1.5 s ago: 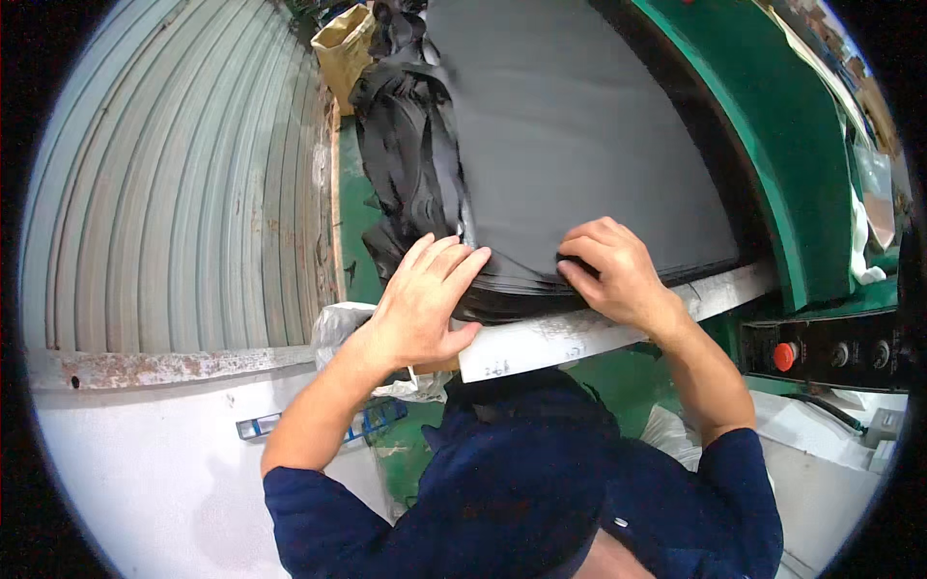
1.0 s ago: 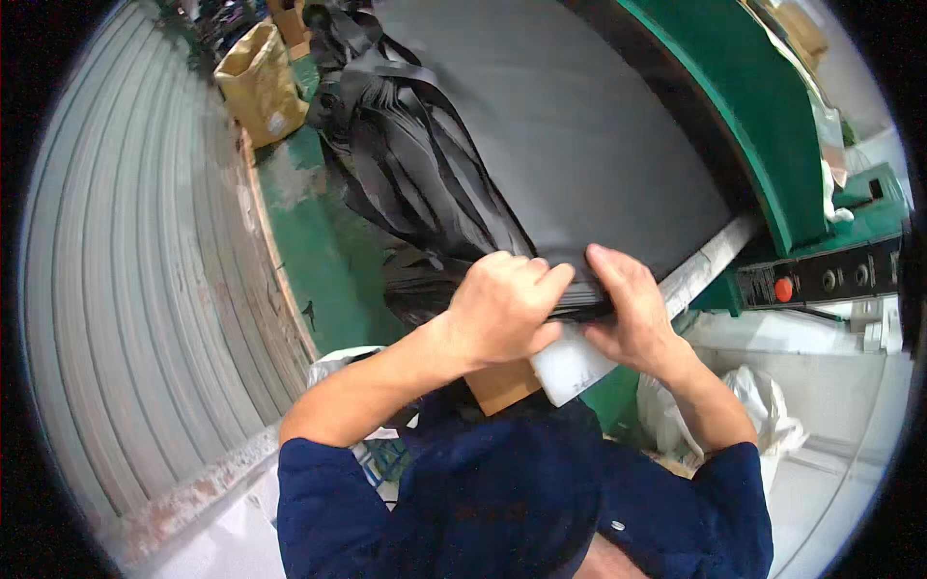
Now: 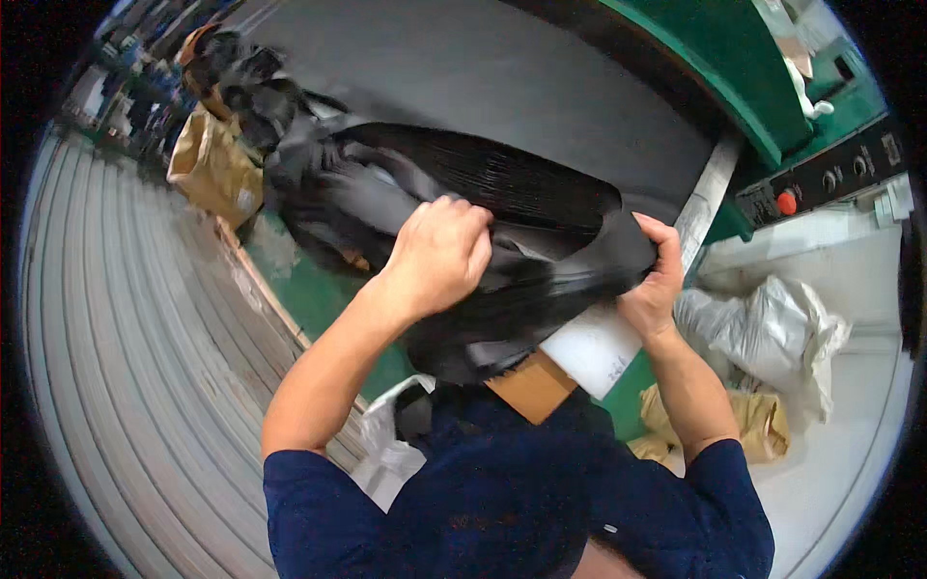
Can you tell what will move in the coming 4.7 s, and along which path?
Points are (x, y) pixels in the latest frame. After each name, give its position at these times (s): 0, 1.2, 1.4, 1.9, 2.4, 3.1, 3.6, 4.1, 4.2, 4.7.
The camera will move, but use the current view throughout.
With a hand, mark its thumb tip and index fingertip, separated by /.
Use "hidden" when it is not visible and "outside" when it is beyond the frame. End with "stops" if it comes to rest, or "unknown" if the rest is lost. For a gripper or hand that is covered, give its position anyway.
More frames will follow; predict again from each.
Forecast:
stack of black leather sheets: (485, 116) (455, 118) (454, 121) (409, 109) (318, 58) (307, 36) (281, 22) (265, 15) (268, 15) (259, 9)
left hand: (480, 232)/(482, 220) (479, 231)/(472, 218) (468, 234)/(462, 221) (429, 266)/(421, 245) (329, 159)/(326, 141) (259, 75)/(261, 64) (243, 80)/(250, 73) (219, 21)/(219, 17) (220, 22)/(222, 21) (237, 12)/(244, 20)
right hand: (606, 252)/(633, 221) (606, 282)/(633, 255) (599, 292)/(623, 262) (643, 347)/(630, 294) (383, 204)/(376, 167) (273, 115)/(278, 99) (265, 56)/(281, 47) (235, 53)/(257, 45) stops

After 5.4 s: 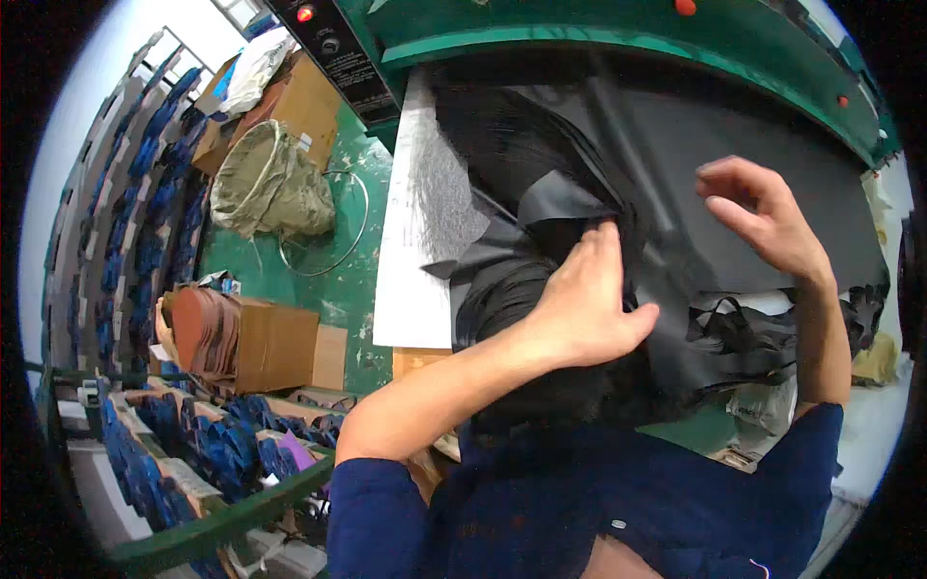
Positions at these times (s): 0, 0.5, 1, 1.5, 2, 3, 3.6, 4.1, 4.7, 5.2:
stack of black leather sheets: (666, 203) (644, 184) (644, 171) (618, 159) (611, 152) (649, 142) (629, 133) (664, 158) (641, 163) (650, 188)
left hand: (645, 302)/(608, 227) (604, 380)/(627, 330) (519, 191)/(521, 181) (512, 187)/(506, 185) (519, 185)/(514, 188) (487, 145)/(496, 128) (478, 98)/(476, 85) (475, 99)/(482, 116) (508, 205)/(523, 234) (482, 288)/(499, 298)
right hand: (711, 212)/(702, 184) (492, 218)/(514, 211) (530, 204)/(536, 201) (507, 214)/(513, 208) (508, 223)/(525, 205) (520, 195)/(526, 184) (513, 195)/(517, 199) (488, 203)/(498, 201) (510, 222)/(518, 196) (577, 244)/(614, 216)

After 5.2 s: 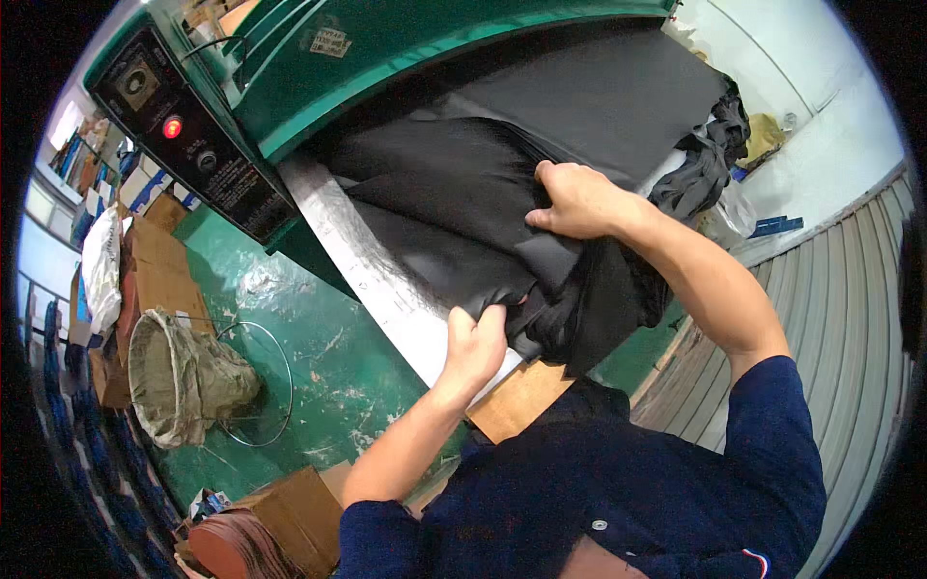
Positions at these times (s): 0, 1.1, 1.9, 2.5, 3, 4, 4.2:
stack of black leather sheets: (572, 138) (597, 146) (604, 144) (588, 161) (588, 159) (586, 165) (580, 163)
left hand: (501, 300)/(520, 296) (504, 294)/(511, 284) (470, 317)/(472, 307) (477, 328)/(506, 317) (423, 343)/(446, 317) (446, 336)/(465, 315) (450, 361)/(465, 346)
right hand: (537, 216)/(546, 178) (604, 213)/(610, 176) (593, 288)/(573, 231) (644, 194)/(638, 196) (631, 225)/(622, 218) (624, 349)/(614, 329) (626, 196)/(615, 188)

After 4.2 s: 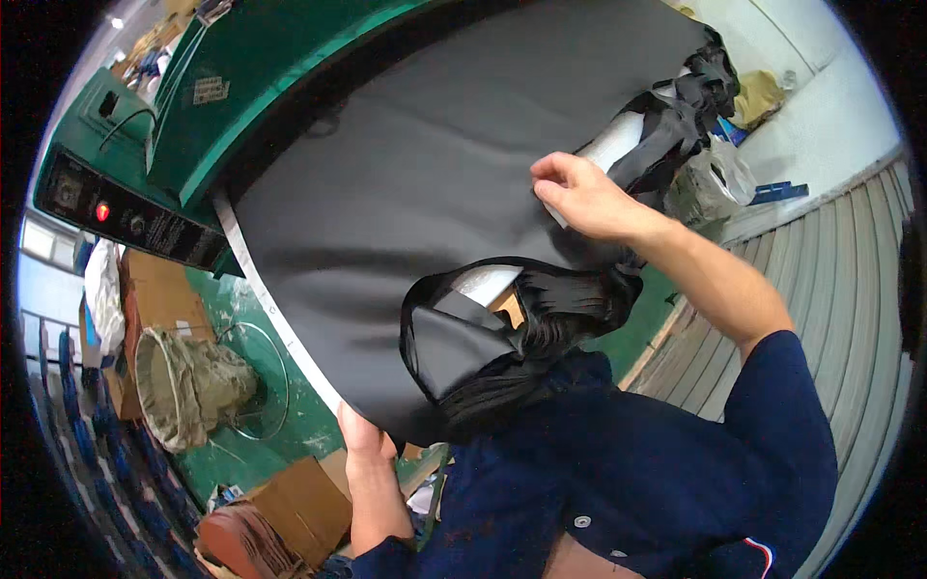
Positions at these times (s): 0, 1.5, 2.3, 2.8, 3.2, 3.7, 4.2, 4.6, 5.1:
stack of black leather sheets: (478, 152) (486, 144) (491, 143) (495, 142) (467, 171) (482, 167) (512, 147) (545, 120) (576, 99)
left hand: (355, 375)/(374, 358) (332, 363)/(339, 348) (335, 393)/(344, 368) (338, 391)/(351, 375) (340, 370)/(356, 353) (325, 372)/(345, 357) (325, 400)/(326, 393) (626, 180)/(592, 144) (703, 150)/(658, 132)
right hand: (540, 183)/(535, 173) (522, 215)/(524, 220) (560, 231)/(565, 238) (555, 237)/(557, 246) (534, 239)/(524, 216) (474, 407)/(453, 405) (577, 213)/(556, 191) (640, 95)/(634, 102) (645, 98)/(643, 105)

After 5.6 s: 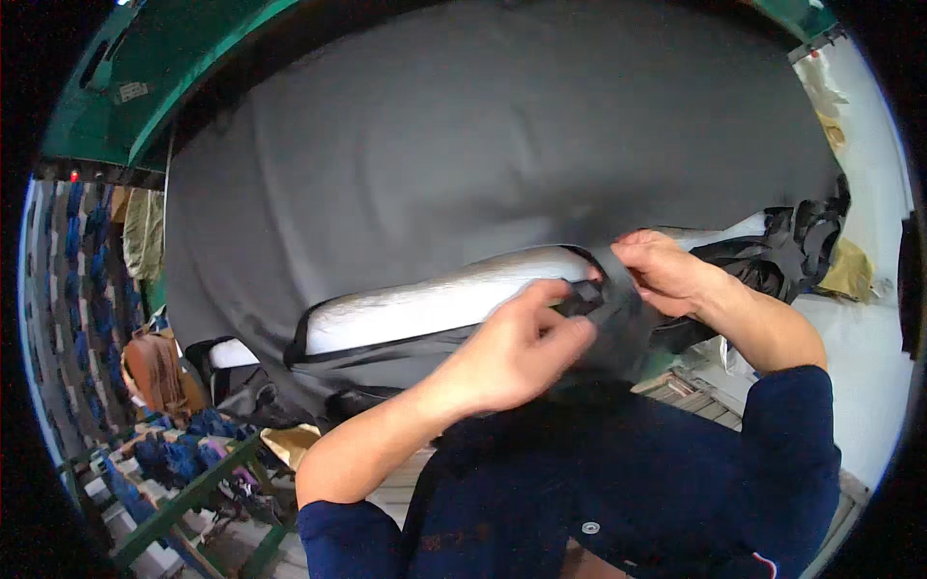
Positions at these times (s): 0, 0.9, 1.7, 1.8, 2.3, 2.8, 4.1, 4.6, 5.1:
stack of black leather sheets: (500, 181) (564, 161) (552, 169) (541, 164) (556, 159) (553, 161) (559, 157) (573, 132) (585, 115)
left hand: (580, 334)/(569, 296) (527, 244)/(521, 222) (524, 227)/(530, 219) (528, 208)/(527, 192) (523, 224)/(525, 214) (534, 240)/(543, 220) (517, 245)/(510, 233) (535, 193)/(516, 211) (508, 179)/(494, 200)
right hand: (604, 257)/(600, 273) (581, 232)/(567, 238) (588, 206)/(576, 204) (581, 200)/(568, 194) (612, 196)/(606, 172) (606, 211)/(593, 194) (596, 219)/(583, 207) (590, 195)/(576, 180) (592, 183)/(581, 168)

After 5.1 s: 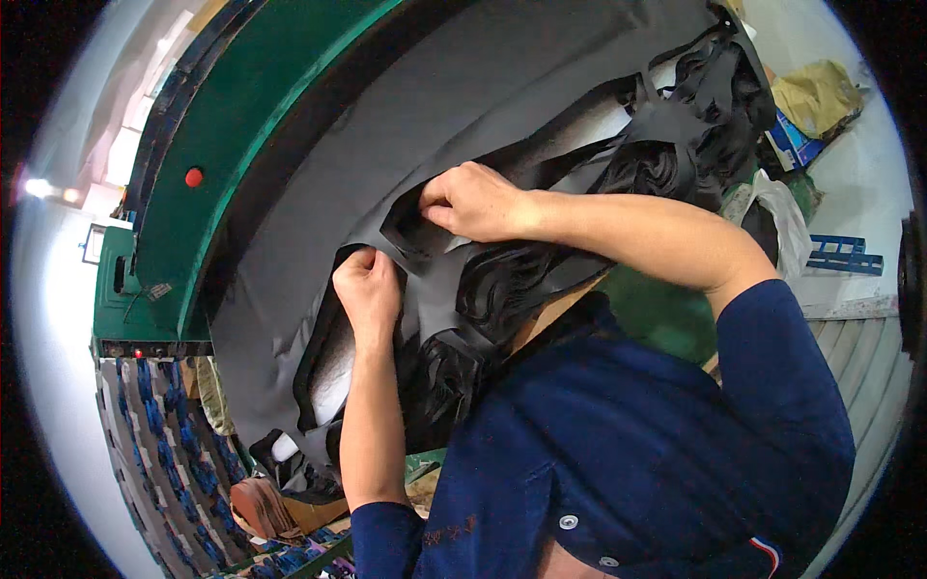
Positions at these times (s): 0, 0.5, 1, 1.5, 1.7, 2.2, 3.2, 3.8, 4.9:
stack of black leather sheets: (398, 174) (405, 191) (407, 202) (398, 203) (394, 203) (381, 227) (395, 223) (355, 280) (480, 140)
left hand: (378, 251)/(381, 269) (389, 250)/(401, 249) (418, 272)/(421, 265) (427, 273)/(434, 267) (428, 263)/(439, 256) (432, 250)/(456, 260) (449, 285)/(458, 305) (305, 360)/(281, 348) (311, 320)/(291, 301)
right hand: (431, 215)/(425, 209) (412, 210)/(414, 217) (432, 235)/(428, 230) (436, 240)/(433, 236) (433, 240)/(434, 244) (448, 228)/(454, 244) (464, 176)/(443, 144) (480, 155)/(458, 127) (604, 15)/outside

